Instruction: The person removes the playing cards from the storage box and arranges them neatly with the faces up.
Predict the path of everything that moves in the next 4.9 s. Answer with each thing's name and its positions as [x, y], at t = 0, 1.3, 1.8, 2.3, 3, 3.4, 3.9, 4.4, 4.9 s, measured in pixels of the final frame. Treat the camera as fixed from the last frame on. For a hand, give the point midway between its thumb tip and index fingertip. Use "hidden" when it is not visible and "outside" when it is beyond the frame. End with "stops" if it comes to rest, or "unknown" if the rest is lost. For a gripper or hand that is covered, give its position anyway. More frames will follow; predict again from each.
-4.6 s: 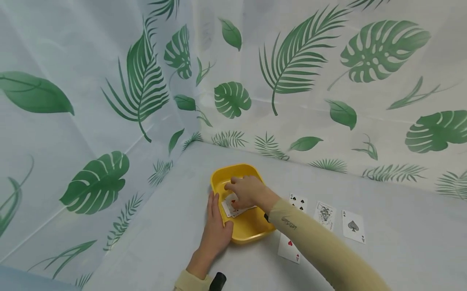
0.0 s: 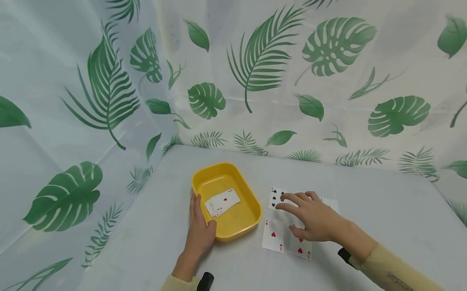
ace of diamonds card: [225, 200] [214, 204] [212, 204] [211, 205] [212, 203] [212, 198] [218, 187] [248, 189] [301, 209]
right hand: [290, 217] [222, 195] [221, 202] [220, 204] [220, 203] [220, 198] [226, 192] [254, 195] [302, 222]

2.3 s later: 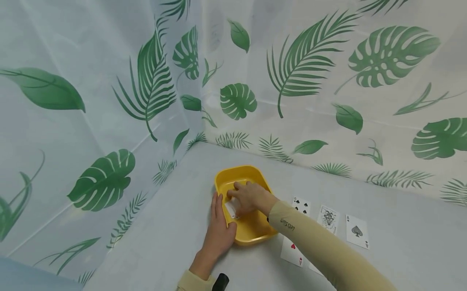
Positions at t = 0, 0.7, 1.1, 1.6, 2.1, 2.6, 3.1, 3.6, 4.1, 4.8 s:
ace of diamonds card: [233, 207] [234, 205] [235, 200] [243, 190] [275, 197] [330, 226] [353, 269] [358, 276] [357, 282] [357, 282]
right hand: [240, 207] [240, 205] [240, 200] [249, 196] [279, 204] [328, 240] [352, 277] [356, 284] [348, 250] [270, 201]

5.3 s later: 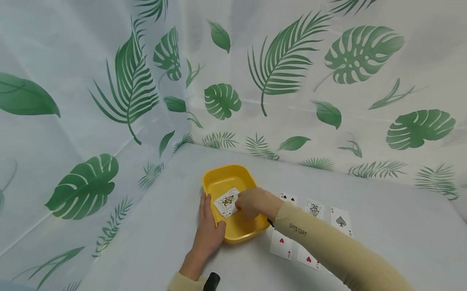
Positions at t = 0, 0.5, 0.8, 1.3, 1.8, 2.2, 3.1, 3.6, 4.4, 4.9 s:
colored joker card: [228, 202] [224, 198] [223, 200] [222, 197] [221, 198] [221, 196] [235, 194] [266, 206] [282, 265] [277, 283]
right hand: [252, 213] [236, 196] [226, 198] [226, 199] [226, 200] [226, 198] [240, 198] [270, 214] [284, 273] outside

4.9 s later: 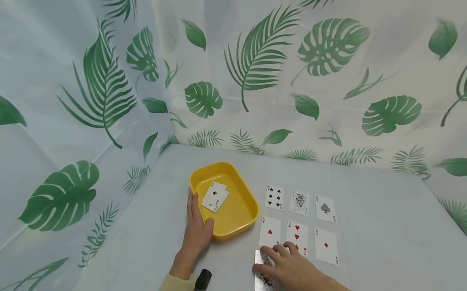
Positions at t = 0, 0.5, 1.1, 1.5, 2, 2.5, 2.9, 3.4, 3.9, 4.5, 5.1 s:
ace of clubs card: [215, 194] [215, 194] [215, 194] [215, 194] [212, 195] [209, 199] [208, 198] [210, 189] [244, 188] [287, 238] [297, 276]
right hand: [265, 283] [270, 262] [256, 197] [230, 189] [217, 189] [213, 195] [213, 196] [214, 188] [246, 195] [288, 245] outside

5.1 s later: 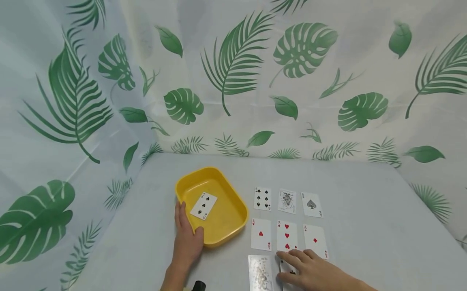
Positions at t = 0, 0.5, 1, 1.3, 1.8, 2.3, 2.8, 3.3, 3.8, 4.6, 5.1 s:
three of spades card: [204, 205] [204, 205] [204, 205] [204, 205] [204, 205] [201, 207] [198, 208] [197, 209] [196, 201] [229, 201] [259, 215]
right hand: outside outside [285, 268] [263, 231] [215, 202] [205, 202] [206, 208] [204, 206] [202, 201] [234, 206] [262, 220]

